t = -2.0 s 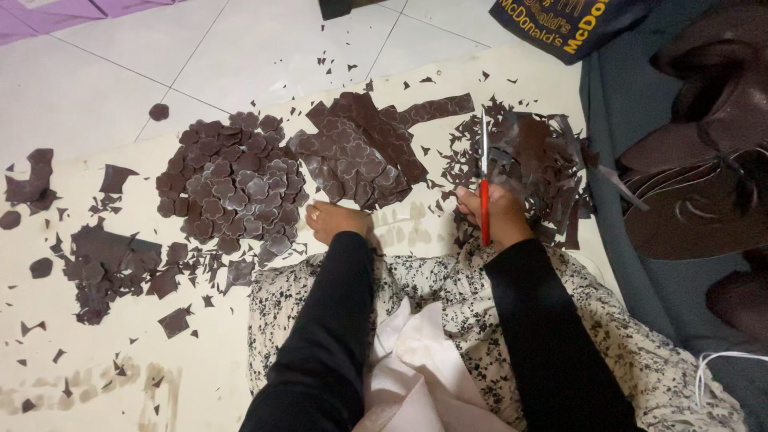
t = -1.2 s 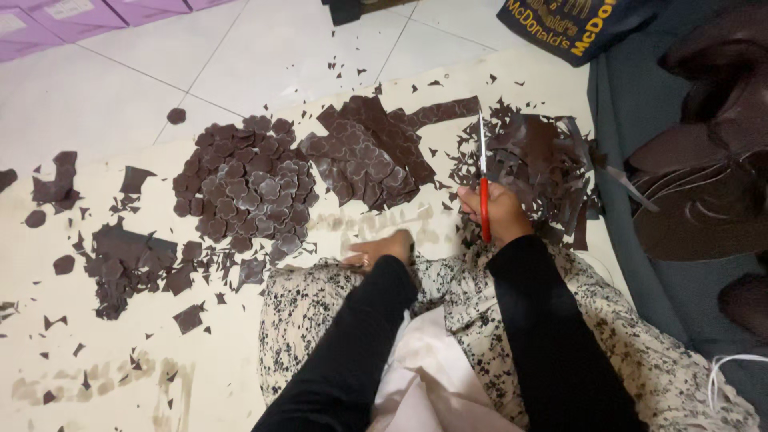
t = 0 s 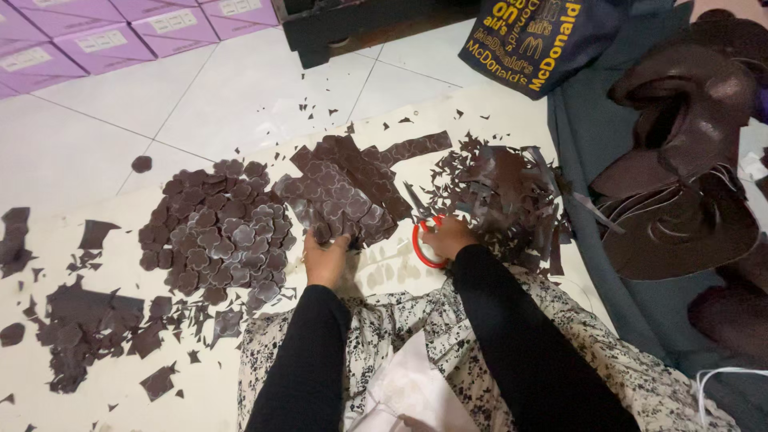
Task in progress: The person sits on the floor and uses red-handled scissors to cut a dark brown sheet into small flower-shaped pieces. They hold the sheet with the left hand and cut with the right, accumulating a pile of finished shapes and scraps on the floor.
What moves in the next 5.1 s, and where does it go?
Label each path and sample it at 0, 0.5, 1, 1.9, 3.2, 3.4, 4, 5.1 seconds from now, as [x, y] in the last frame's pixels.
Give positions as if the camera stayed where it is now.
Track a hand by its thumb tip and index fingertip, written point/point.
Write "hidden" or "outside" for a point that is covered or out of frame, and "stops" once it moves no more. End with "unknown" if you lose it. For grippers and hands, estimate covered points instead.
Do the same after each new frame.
red-handled scissors: [422, 222] [403, 194] [374, 203] [410, 213] [364, 194] [371, 193] [402, 159] [428, 175]
brown strip with flower outlines: [415, 146] [415, 146] [415, 146] [415, 146] [415, 146] [415, 146] [417, 157] [381, 237]
bunch of brown flower-marked sheets: [342, 192] [337, 192] [335, 187] [369, 241] [391, 234] stops
small brown flower cutout: hidden hidden [332, 143] [332, 143] hidden hidden [354, 212] hidden
left hand: [349, 226]/[319, 213] [342, 216]/[298, 210] [354, 215]/[335, 211] [363, 233]/[320, 225] [358, 222]/[360, 209] [354, 222]/[359, 212] [354, 230]/[348, 208] [379, 164]/[397, 161]
right hand: [409, 230]/[428, 232] [382, 202]/[398, 196] [363, 205]/[371, 184] [400, 219]/[401, 194] [364, 215]/[366, 207] [367, 202]/[372, 197] [410, 161]/[412, 153] [391, 206]/[410, 204]

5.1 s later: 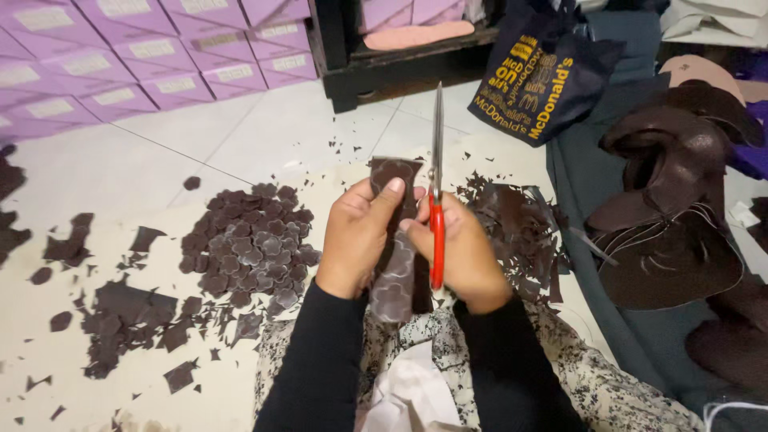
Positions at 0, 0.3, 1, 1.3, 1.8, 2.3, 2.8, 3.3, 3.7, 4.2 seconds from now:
red-handled scissors: [437, 198] [435, 237] [424, 261] [418, 264] [396, 261] [395, 258] [391, 257] [388, 260] [387, 259] [379, 223]
brown strip with flower outlines: [394, 238] [394, 259] [411, 270] [397, 265] [357, 255] [357, 248] [354, 257] [362, 259] [362, 262] [388, 278]
left hand: [396, 184]/[411, 185] [377, 201]/[388, 189] [392, 216]/[401, 220] [391, 219]/[395, 226] [360, 215]/[366, 223] [357, 208]/[364, 219] [359, 214]/[364, 225] [353, 218]/[354, 217] [346, 217]/[349, 217] [355, 218]/[357, 219]
right hand: [404, 223]/[420, 222] [409, 265]/[421, 254] [412, 273]/[395, 268] [407, 280]/[399, 276] [387, 275]/[398, 289] [384, 267]/[389, 287] [377, 270]/[370, 270] [377, 273]/[374, 283] [372, 277]/[374, 287] [373, 282]/[364, 268]

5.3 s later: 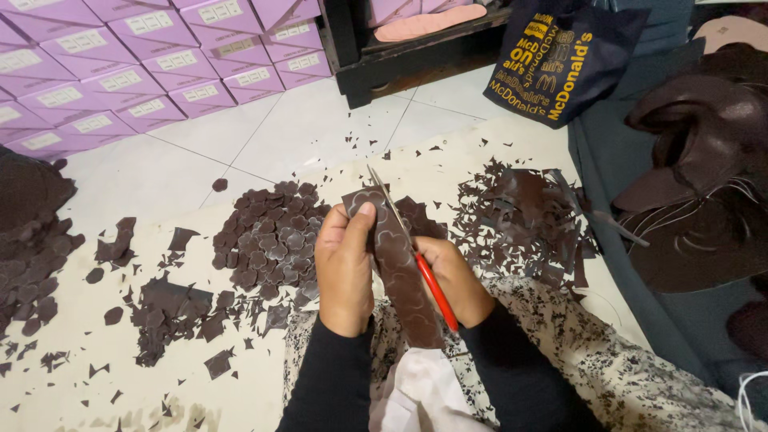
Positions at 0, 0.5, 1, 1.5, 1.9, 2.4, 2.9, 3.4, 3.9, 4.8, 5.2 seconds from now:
red-handled scissors: [413, 246] [410, 246] [410, 244] [409, 241] [397, 248] [390, 252] [398, 251] [400, 251] [401, 252] [408, 246] [407, 244]
brown strip with flower outlines: [400, 264] [389, 259] [381, 250] [370, 217] [332, 239] [334, 217] [345, 224] [342, 225] [301, 243] [311, 244] [314, 248]
left hand: [364, 208]/[372, 208] [363, 208]/[370, 207] [366, 209]/[346, 207] [386, 226]/[419, 223] [365, 209]/[344, 205] [344, 207]/[348, 211] [365, 213]/[366, 234] [361, 213]/[364, 228] [355, 212]/[350, 213] [373, 208]/[365, 208] [370, 209]/[367, 207]
right hand: [402, 267]/[392, 268] [406, 265]/[407, 275] [401, 260]/[426, 271] [399, 257]/[397, 252] [381, 260]/[386, 277] [378, 262]/[391, 286] [389, 256]/[389, 278] [389, 256]/[393, 280] [387, 259]/[401, 283] [399, 249]/[403, 274] [397, 248]/[403, 273]

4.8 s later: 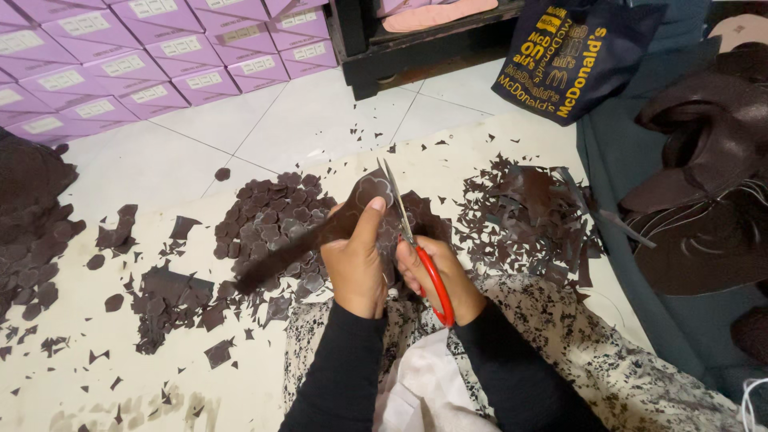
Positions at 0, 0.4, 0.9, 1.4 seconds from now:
brown strip with flower outlines: [314, 236] [317, 240] [317, 213] [320, 213]
left hand: [378, 202]/[369, 201] [375, 202]/[371, 200] [353, 201]/[361, 205] [370, 205]/[365, 199]

